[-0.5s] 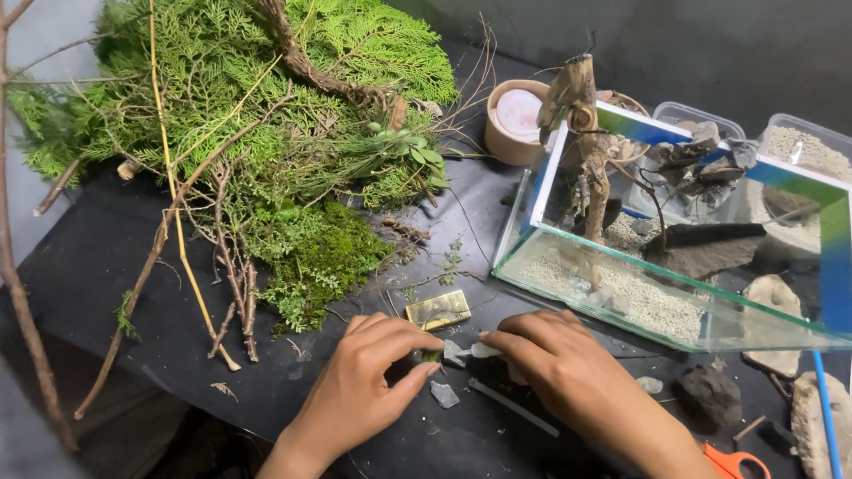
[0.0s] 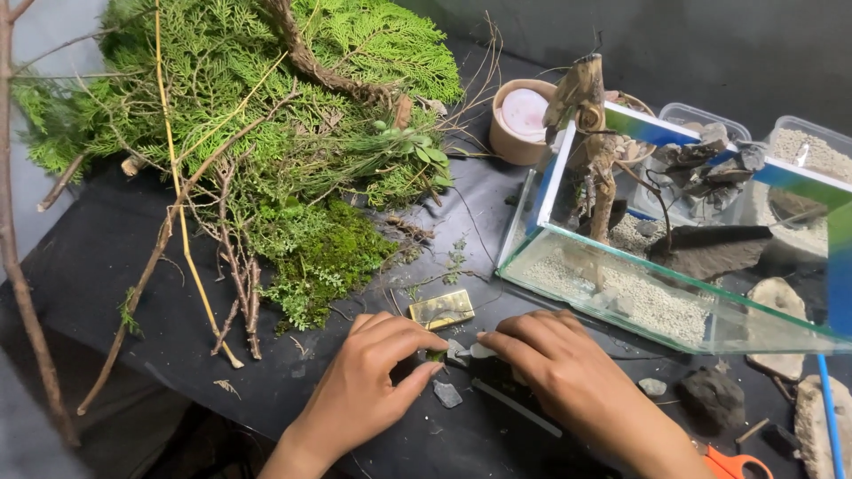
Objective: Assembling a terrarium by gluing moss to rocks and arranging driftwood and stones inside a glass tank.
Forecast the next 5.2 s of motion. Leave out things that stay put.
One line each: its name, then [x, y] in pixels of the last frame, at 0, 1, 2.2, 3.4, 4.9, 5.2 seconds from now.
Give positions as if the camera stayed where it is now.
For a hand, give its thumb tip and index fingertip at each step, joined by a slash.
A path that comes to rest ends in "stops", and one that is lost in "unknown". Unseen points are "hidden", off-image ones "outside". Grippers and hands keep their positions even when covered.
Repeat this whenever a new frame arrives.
small white glue bottle: [483, 350] [517, 334] [528, 329] [514, 336] [495, 328] [494, 327]
small green moss tuft: [435, 355] hidden hidden [467, 358] [512, 436] [498, 407]
small flat grey stone chip: [457, 353] hidden hidden hidden [497, 434] [503, 415]
left hand: [440, 366]/[445, 350] [465, 366]/[469, 353] [465, 373]/[467, 354] [461, 368]/[463, 354] [483, 436]/[500, 422] [498, 431]/[503, 419]
right hand: [505, 368]/[481, 338] [547, 350]/[517, 325] [543, 345]/[528, 323] [517, 351]/[507, 328] [492, 348]/[491, 313] [493, 350]/[490, 306]

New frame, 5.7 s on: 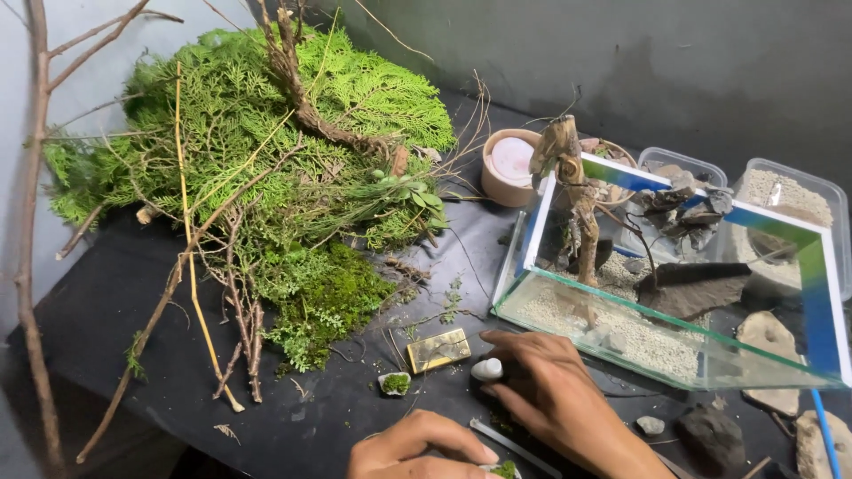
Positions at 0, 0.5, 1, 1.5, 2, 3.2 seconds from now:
left hand: [483, 477]/outside [462, 467]/[486, 473] outside outside outside outside
right hand: [489, 393]/[485, 343] [518, 433]/[520, 362] [556, 460]/[516, 442] [560, 463]/[521, 445] [542, 467]/[521, 470] outside/[575, 470]

